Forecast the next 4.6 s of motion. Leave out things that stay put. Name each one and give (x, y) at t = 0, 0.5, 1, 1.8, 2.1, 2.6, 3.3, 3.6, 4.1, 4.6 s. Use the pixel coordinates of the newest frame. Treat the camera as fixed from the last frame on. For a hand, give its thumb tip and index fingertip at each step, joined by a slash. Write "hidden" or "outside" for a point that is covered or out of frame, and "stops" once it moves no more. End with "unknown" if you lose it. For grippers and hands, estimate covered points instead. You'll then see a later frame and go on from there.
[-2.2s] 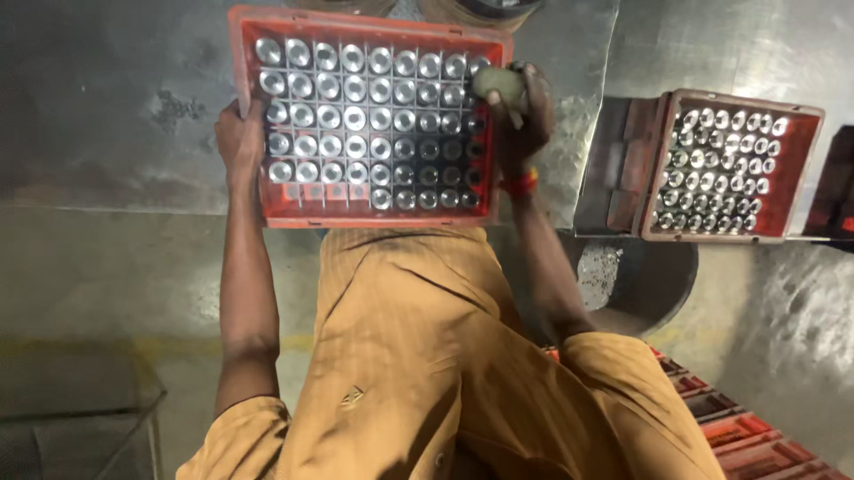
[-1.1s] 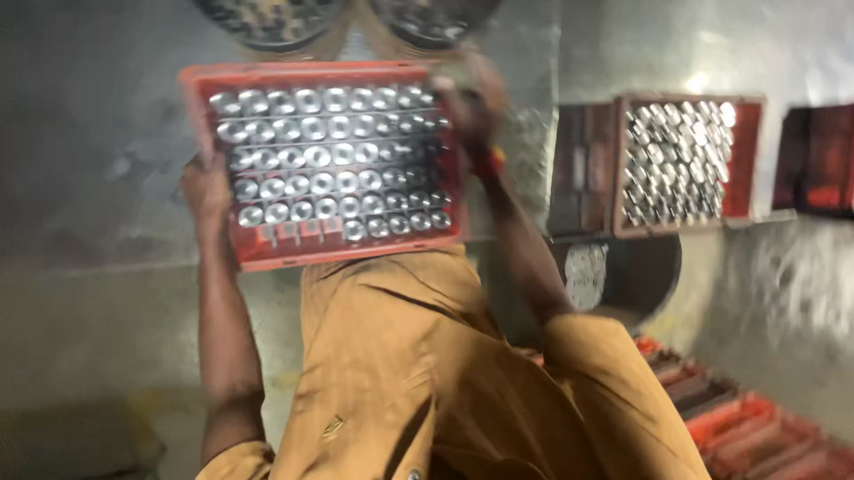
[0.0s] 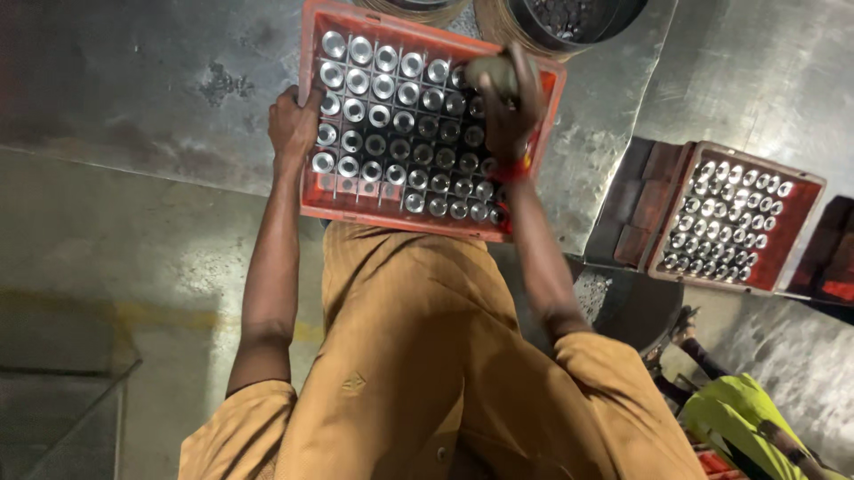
red plastic crate of metal parts with grid dividers: (420, 123) (425, 128) (426, 128) (428, 128) (429, 129) (432, 131) (386, 117) stops
pale greenish cylindrical tapping tool: (492, 75) (520, 103) (494, 143) (486, 168) (460, 187) (467, 155) (451, 189) (457, 182) (452, 186) (448, 183)
right hand: (478, 84)/(499, 59) (509, 109)/(536, 82) (490, 145)/(503, 126) (485, 174)/(500, 152) (474, 193)/(485, 169) (466, 168)/(471, 147) (432, 193)/(450, 168) (439, 191)/(477, 154) (440, 190)/(465, 157) (435, 186)/(454, 154)

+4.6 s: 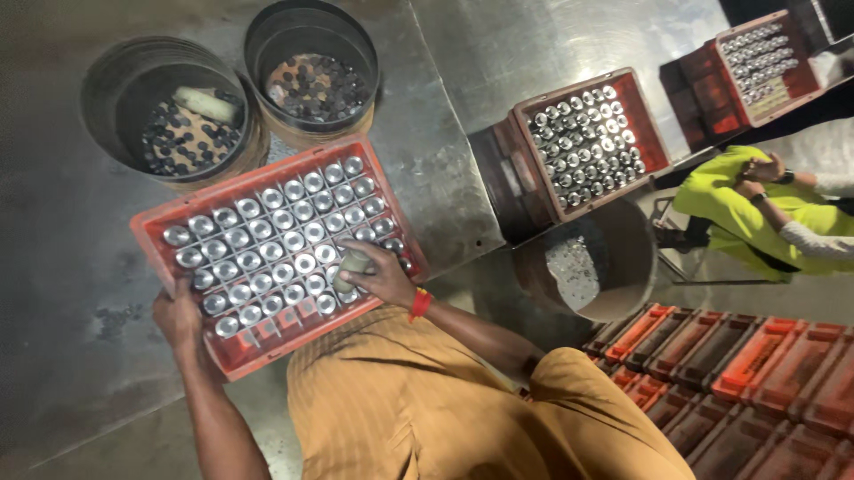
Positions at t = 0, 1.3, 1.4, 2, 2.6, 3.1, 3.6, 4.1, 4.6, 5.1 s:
red plastic crate of metal parts with grid dividers: (282, 251) (278, 249) (277, 251) (282, 249) (280, 249) (277, 250) (278, 251) (278, 251) (295, 236) (318, 243)
pale greenish cylindrical tapping tool: (352, 268) (351, 262) (352, 261) (352, 266) (355, 264) (360, 266) (353, 271) (357, 274) (378, 253) (398, 261)
left hand: (183, 268)/(189, 282) (185, 269)/(188, 285) (186, 269)/(191, 284) (184, 266)/(190, 283) (180, 263)/(187, 281) (185, 263)/(189, 281) (184, 269)/(188, 281) (182, 273)/(184, 279) (194, 255)/(186, 264) (198, 252)/(186, 268)
right hand: (343, 277)/(341, 242) (342, 271)/(339, 234) (343, 271)/(341, 234) (343, 274)/(341, 238) (347, 267)/(351, 229) (355, 262)/(358, 232) (354, 273)/(357, 233) (357, 276)/(360, 237) (380, 257)/(386, 223) (396, 274)/(393, 250)

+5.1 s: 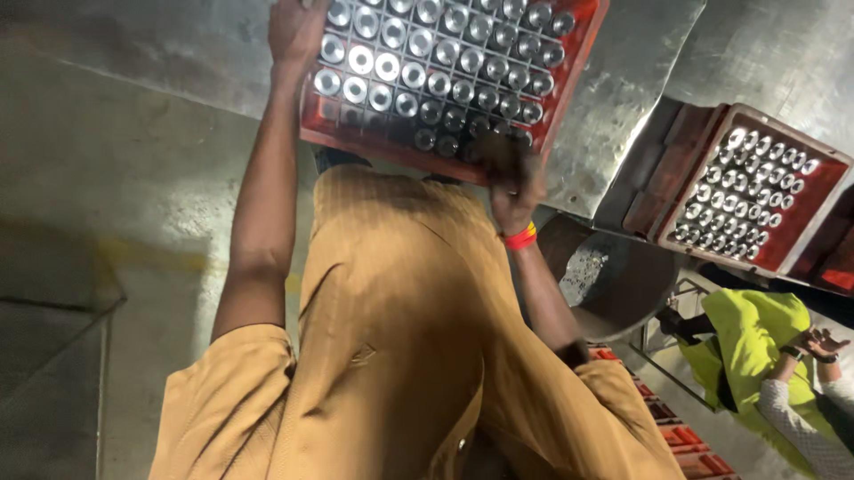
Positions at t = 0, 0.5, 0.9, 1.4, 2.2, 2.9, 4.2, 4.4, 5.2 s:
red plastic crate of metal parts with grid dividers: (440, 73) (440, 59) (444, 61) (448, 68) (447, 55) (441, 50) stops
pale greenish cylindrical tapping tool: (502, 155) (481, 108) (482, 126) (433, 79) (481, 62) outside outside outside (397, 62)
left hand: outside outside outside outside/(337, 4) outside/(342, 4) (339, 85)/(305, 53) (328, 80)/(308, 69) (329, 79)/(310, 69) (332, 77)/(313, 64)
right hand: (488, 164)/(509, 141) (466, 134)/(473, 107) (472, 129)/(484, 110) (430, 86)/(441, 66) (477, 52)/(503, 17) outside outside outside (389, 67)/(395, 28)

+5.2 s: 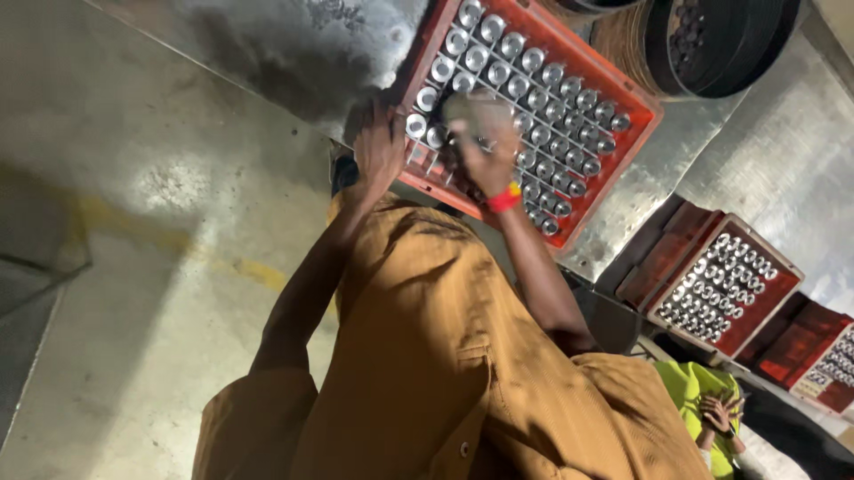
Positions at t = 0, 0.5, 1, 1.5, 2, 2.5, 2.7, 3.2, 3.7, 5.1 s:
pale greenish cylindrical tapping tool: (472, 117) (481, 138) (481, 127) (517, 136) (433, 134) (478, 83) (487, 73) (484, 53) (486, 34) (520, 162)
left hand: (401, 110)/(382, 93) (407, 124)/(393, 102) (413, 136)/(399, 99) (409, 132)/(398, 102) (396, 108)/(385, 97) (399, 108)/(389, 94) (400, 109)/(389, 95) (401, 110)/(390, 98) (401, 109)/(378, 91) (412, 121)/(390, 89)
right hand: (463, 119)/(480, 89) (458, 147)/(475, 122) (458, 139)/(475, 119) (506, 141)/(530, 122) (427, 145)/(435, 129) (456, 94)/(466, 76) (473, 79)/(492, 65) (470, 53)/(491, 21) (473, 30)/outside (533, 159)/(566, 136)

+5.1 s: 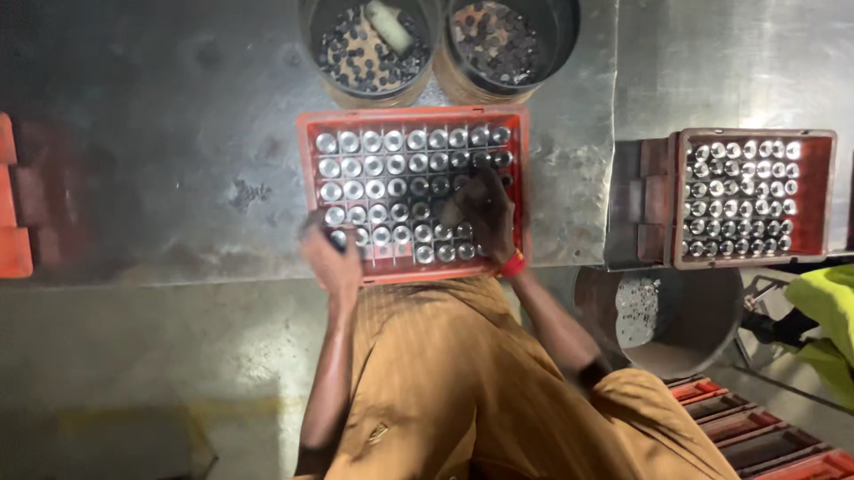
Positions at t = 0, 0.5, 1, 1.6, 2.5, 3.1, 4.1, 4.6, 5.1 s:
red plastic crate of metal parts with grid dividers: (414, 195) (414, 195) (415, 190) (399, 197) (433, 206) (430, 199) (419, 195) stops
pale greenish cylindrical tapping tool: (464, 203) (472, 87) (494, 43) (484, 70) stops
left hand: (355, 227)/(326, 215) (486, 93)/(464, 66) (513, 37)/(510, 9) (294, 177)/(301, 179) (335, 196)/(332, 204) (329, 185)/(326, 190) (329, 182)/(326, 188) (329, 184)/(326, 193) (326, 179)/(319, 189)
right hand: (460, 201)/(476, 166) (520, 166)/(535, 145) (496, 171)/(512, 158) (484, 178)/(496, 182) (522, 174)/(532, 173) (515, 167)/(527, 166) (521, 165)/(558, 138) (594, 252)/(548, 238) (554, 168)/(596, 136)

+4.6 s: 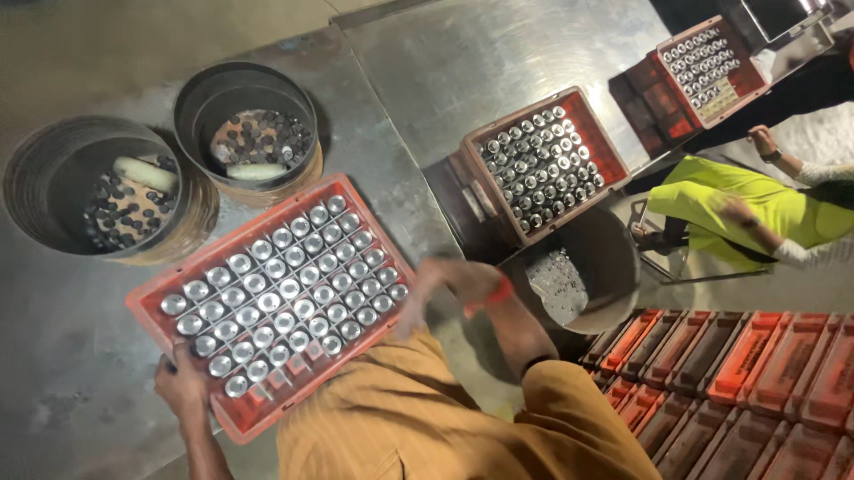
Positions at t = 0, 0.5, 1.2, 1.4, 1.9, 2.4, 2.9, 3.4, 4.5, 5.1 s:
red plastic crate of metal parts with grid dividers: (278, 303) (279, 300) (277, 299) (277, 299) (278, 298) (283, 297) (297, 282) stops
left hand: (180, 338)/(187, 347) (175, 336)/(178, 347) (178, 336)/(185, 349) (179, 338)/(190, 349) (173, 339)/(180, 341) (182, 331)/(187, 343) (214, 323)/(188, 311) (201, 280)/(169, 273) (225, 288)/(191, 284) (242, 330)/(211, 312)
right hand: (433, 276)/(394, 283) (373, 219)/(394, 176) (359, 252)/(372, 201) (365, 263)/(386, 222) (358, 256)/(344, 235) (375, 214)/(414, 108) (250, 306)/(232, 279) (220, 270)/(217, 259) (216, 300)/(213, 286) (277, 296)/(261, 277)

